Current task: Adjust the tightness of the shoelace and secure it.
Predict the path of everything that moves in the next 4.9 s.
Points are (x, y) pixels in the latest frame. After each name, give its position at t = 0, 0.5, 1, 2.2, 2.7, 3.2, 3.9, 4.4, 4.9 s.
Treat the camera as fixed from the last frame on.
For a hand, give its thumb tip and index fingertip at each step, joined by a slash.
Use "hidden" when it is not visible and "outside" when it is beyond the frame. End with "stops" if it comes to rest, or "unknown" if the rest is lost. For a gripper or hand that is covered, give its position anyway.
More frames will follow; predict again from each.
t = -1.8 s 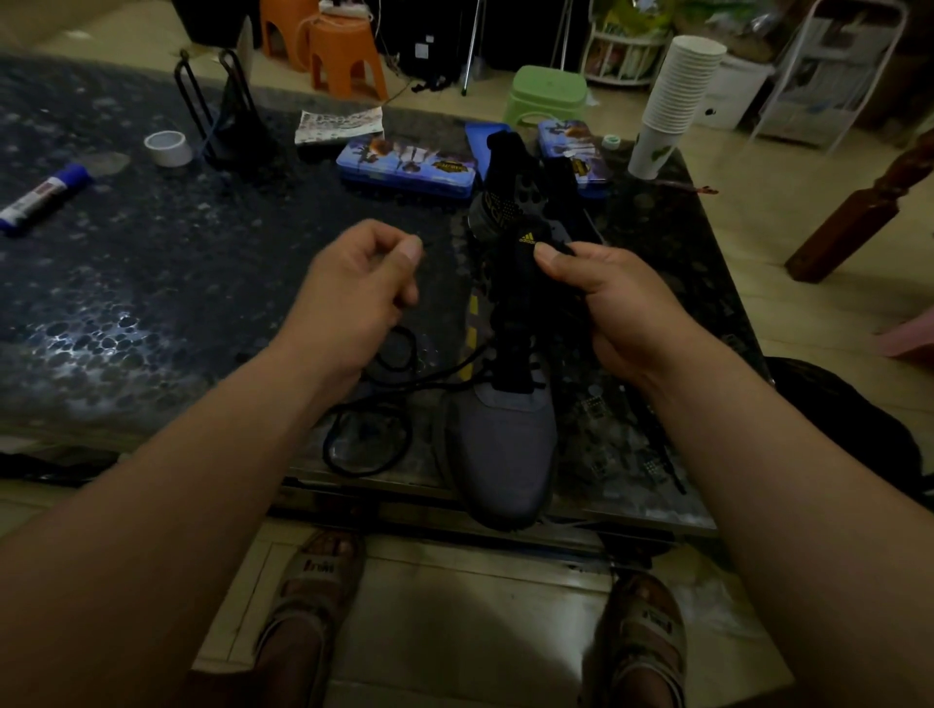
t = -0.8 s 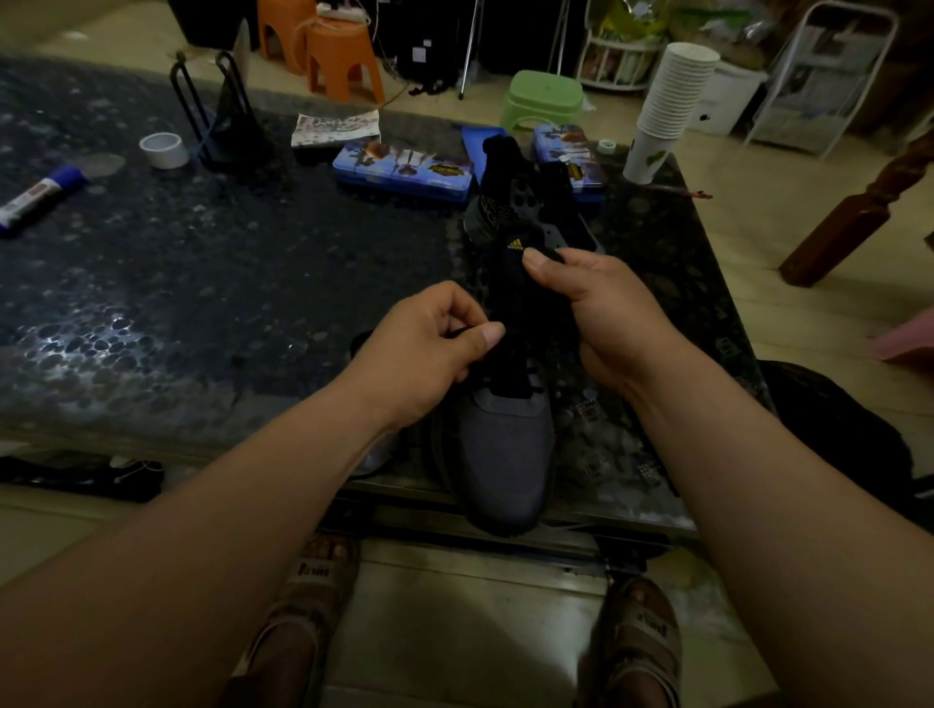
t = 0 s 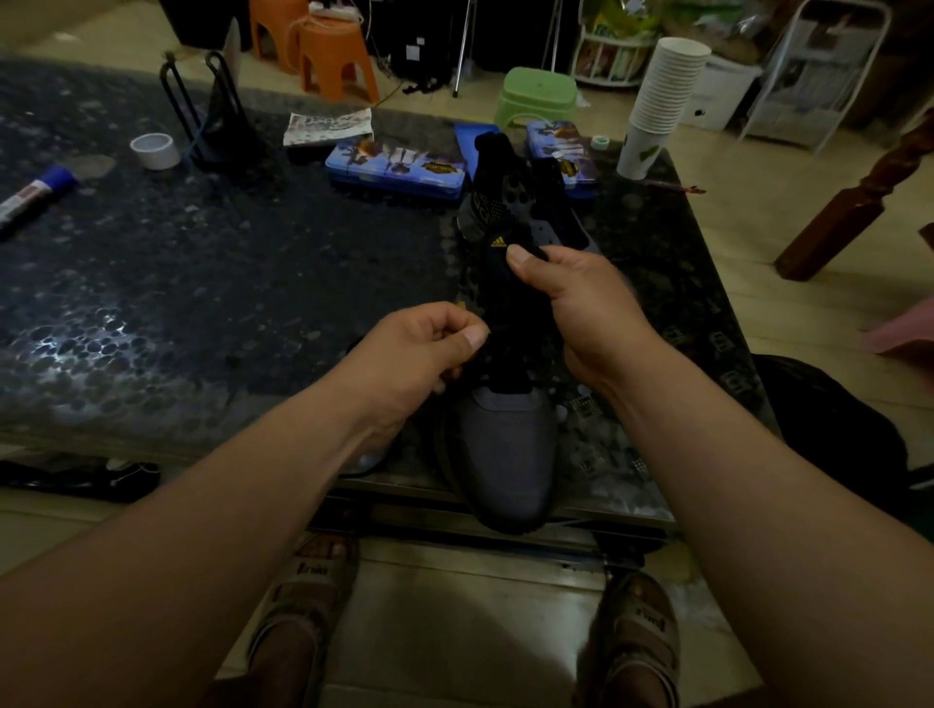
black shoelace: (496, 355) (499, 354) (507, 350) (513, 352) (515, 356) (535, 339) (511, 339) (542, 242) (580, 291)
left hand: (481, 331)/(488, 340) (483, 320)/(490, 340) (496, 339)/(502, 340) (465, 301)/(453, 298) (531, 408)/(438, 314) (516, 402)/(455, 346) (482, 312)/(465, 330) (401, 282)/(394, 333) (626, 340)/(615, 356)
right hand: (508, 258)/(493, 269) (507, 259)/(492, 278) (563, 247)/(559, 255) (624, 288)/(625, 313) (547, 344)/(563, 374) (700, 295)/(703, 307) (532, 311)/(535, 319) (781, 200)/(787, 195) (600, 316)/(597, 294)

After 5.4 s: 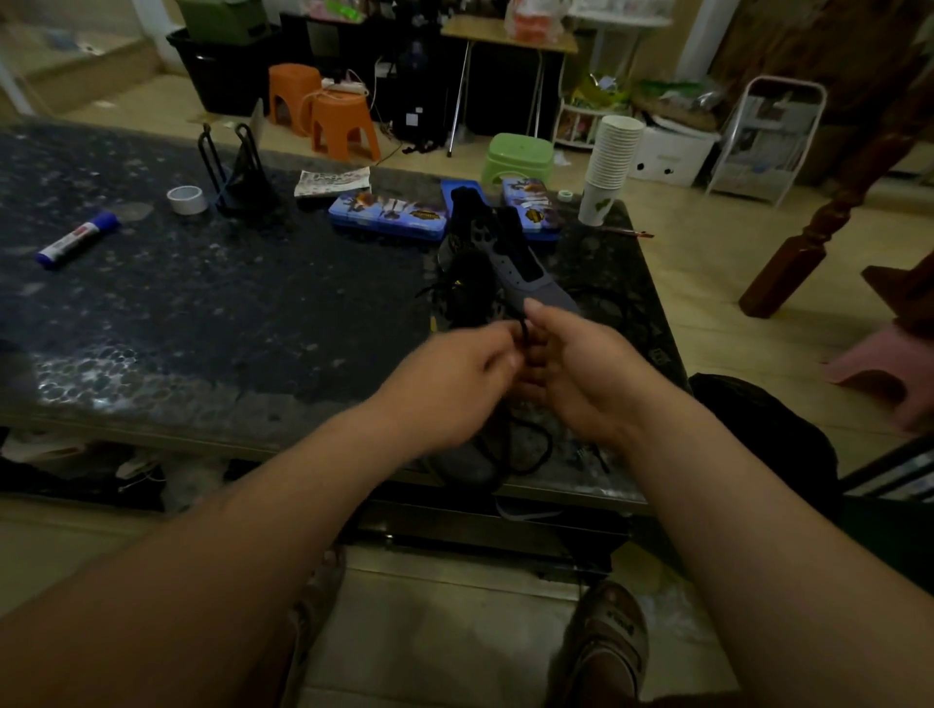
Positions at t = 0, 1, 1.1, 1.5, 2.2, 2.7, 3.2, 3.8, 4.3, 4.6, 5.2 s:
black shoelace: (518, 343) (485, 369) (488, 370) (489, 358) (486, 346) (481, 350) (476, 351) (467, 351) (472, 353) (465, 352) (463, 347)
left hand: (515, 365)/(507, 385) (476, 297)/(458, 287) (482, 285)/(469, 282) (476, 284)/(479, 287) (480, 275)/(481, 288) (481, 277)/(482, 289) (484, 282)/(478, 295) (483, 282)/(477, 294) (484, 281)/(484, 287) (482, 276)/(474, 280) (453, 343)/(442, 353)
right hand: (521, 313)/(493, 334) (509, 337)/(506, 347) (510, 338)/(507, 348) (503, 346)/(503, 358) (501, 317)/(500, 330) (498, 338)/(498, 351) (490, 333)/(495, 340) (479, 330)/(479, 339) (482, 330)/(479, 340) (471, 328)/(471, 349) (470, 329)/(468, 347)

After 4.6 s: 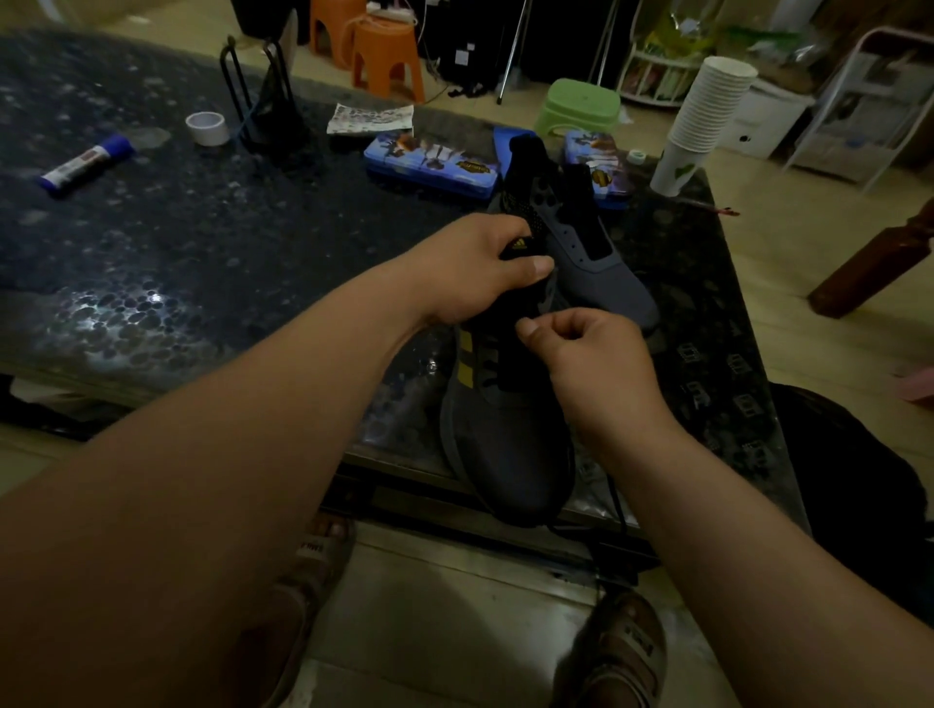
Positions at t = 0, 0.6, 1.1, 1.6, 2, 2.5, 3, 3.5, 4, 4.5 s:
grey sneaker with yellow stripes: (506, 374) (507, 370) (507, 370) (507, 370) (507, 370) (507, 370) (507, 370) (478, 358) (472, 359) (472, 367)
black shoelace: (515, 345) (513, 339) (503, 332) (497, 325) (511, 342) (480, 321) (489, 327) (469, 311) (467, 306) (495, 272)
left hand: (547, 252)/(537, 257) (501, 333)/(487, 345) (429, 242)/(427, 254) (417, 249)/(419, 265) (480, 332)/(453, 344) (374, 250)/(378, 263) (380, 218)/(385, 245) (308, 224)/(319, 231) (468, 251)/(467, 255) (399, 184)/(377, 232)
right hand: (525, 317)/(522, 342) (524, 317)/(519, 339) (584, 308)/(582, 308) (587, 323)/(579, 298) (590, 295)/(586, 263) (530, 370)/(561, 388) (577, 317)/(571, 355) (559, 332)/(538, 353) (537, 294)/(553, 234) (594, 275)/(577, 283)

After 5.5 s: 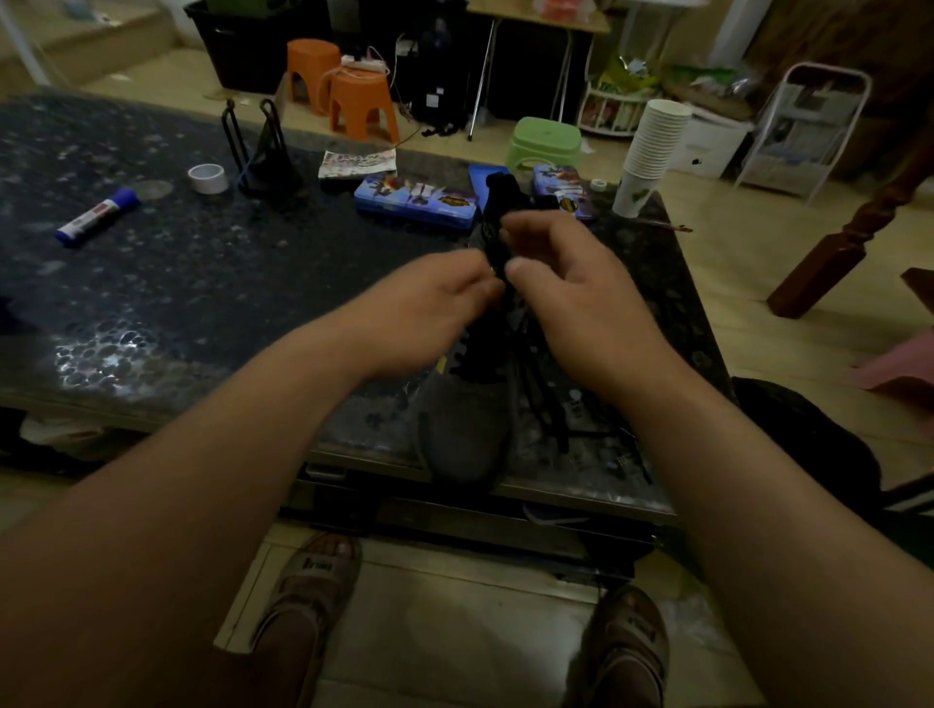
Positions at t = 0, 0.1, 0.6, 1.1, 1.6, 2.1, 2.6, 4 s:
black shoelace: (496, 314) (534, 403) (486, 323) (489, 324) (473, 332) (471, 332) (464, 332) (422, 326)
left hand: (497, 283)/(498, 306) (506, 308)/(530, 301) (484, 278)/(483, 289) (461, 296)/(454, 311) (447, 305)/(452, 317) (452, 301)/(457, 312) (456, 323)/(452, 329) (270, 300)/(272, 303)
right hand: (511, 260)/(502, 232) (484, 252)/(471, 282) (487, 314)/(480, 325) (509, 311)/(496, 314) (480, 321)/(478, 323) (479, 325)/(475, 328) (469, 314)/(464, 320) (511, 334)/(513, 339)

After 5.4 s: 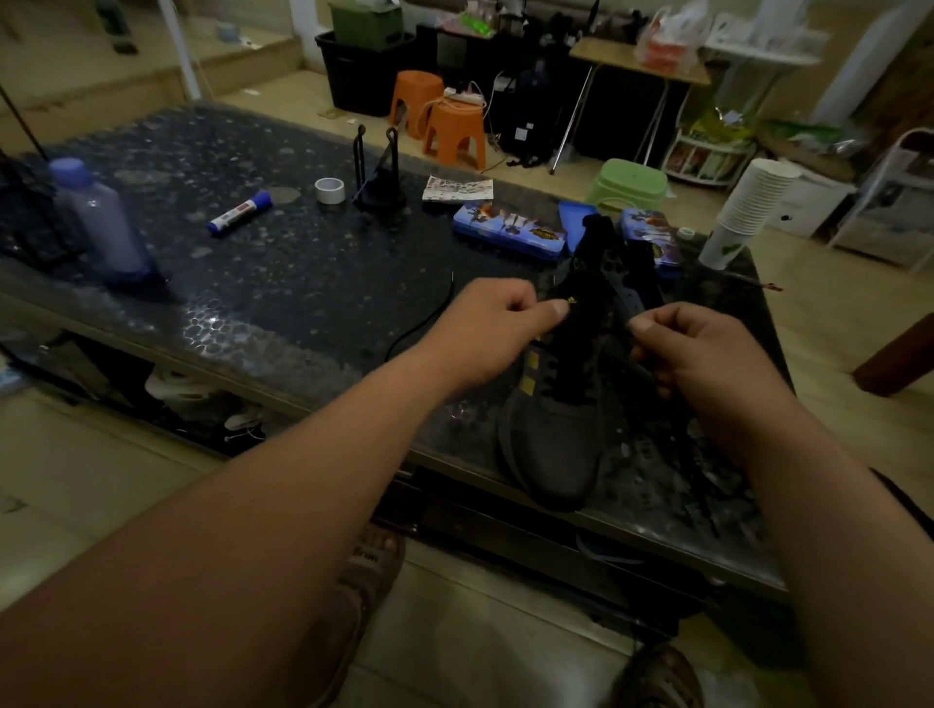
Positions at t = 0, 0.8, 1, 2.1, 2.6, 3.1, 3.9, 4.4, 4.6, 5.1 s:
black shoelace: (569, 343) (582, 352) (573, 355) (574, 364) (584, 363) (587, 366) (579, 360) (587, 356) (585, 363) (615, 346)
left hand: (556, 307)/(521, 336) (585, 322)/(588, 313) (572, 338)/(559, 356) (574, 344)/(575, 356) (578, 347)/(580, 358) (583, 348)/(584, 357) (567, 331)/(567, 335) (574, 309)/(580, 309) (572, 312)/(586, 311) (570, 319)/(584, 314)
right hand: (638, 318)/(630, 331) (572, 338)/(563, 342) (586, 341)/(580, 345) (593, 315)/(609, 342) (619, 336)/(606, 341) (616, 334)/(604, 339) (700, 323)/(697, 324) (723, 320)/(734, 331) (610, 375)/(623, 388) (738, 337)/(737, 348)

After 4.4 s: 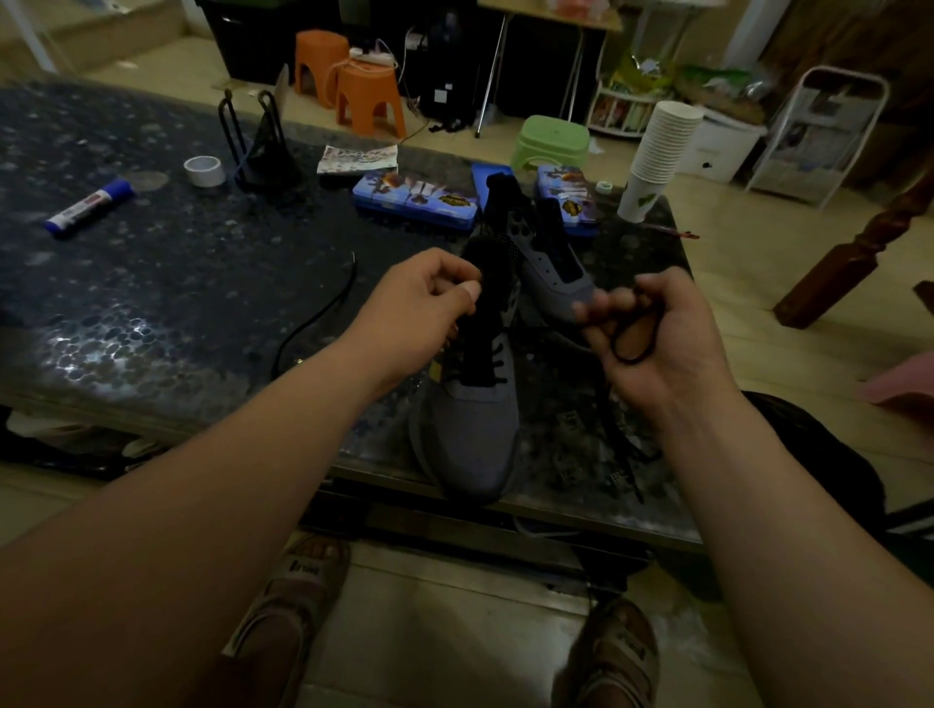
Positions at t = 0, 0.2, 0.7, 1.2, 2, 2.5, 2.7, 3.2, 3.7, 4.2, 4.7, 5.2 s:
black shoelace: (489, 333) (489, 341) (519, 318) (585, 313) (554, 312) (541, 359) (530, 352) (492, 320) (486, 329) (488, 332) (494, 340) (494, 341)
left hand: (468, 283)/(476, 281) (468, 285)/(482, 283) (466, 295)/(480, 286) (563, 338)/(537, 302) (613, 397)/(603, 382) (550, 358)/(536, 370) (523, 344)/(528, 354) (480, 263)/(467, 268) (499, 278)/(486, 286) (497, 259)/(490, 283) (514, 266)/(496, 285) (516, 265)/(497, 286)
right hand: (625, 278)/(634, 289) (517, 350)/(533, 363) (644, 294)/(643, 306) (621, 251)/(575, 264) (624, 272)/(569, 279) (581, 300)/(586, 289) (526, 308)/(523, 352) (542, 264)/(523, 274) (537, 262)/(515, 276) (530, 302)/(525, 296) (518, 327)/(522, 339) (518, 329)/(519, 338)

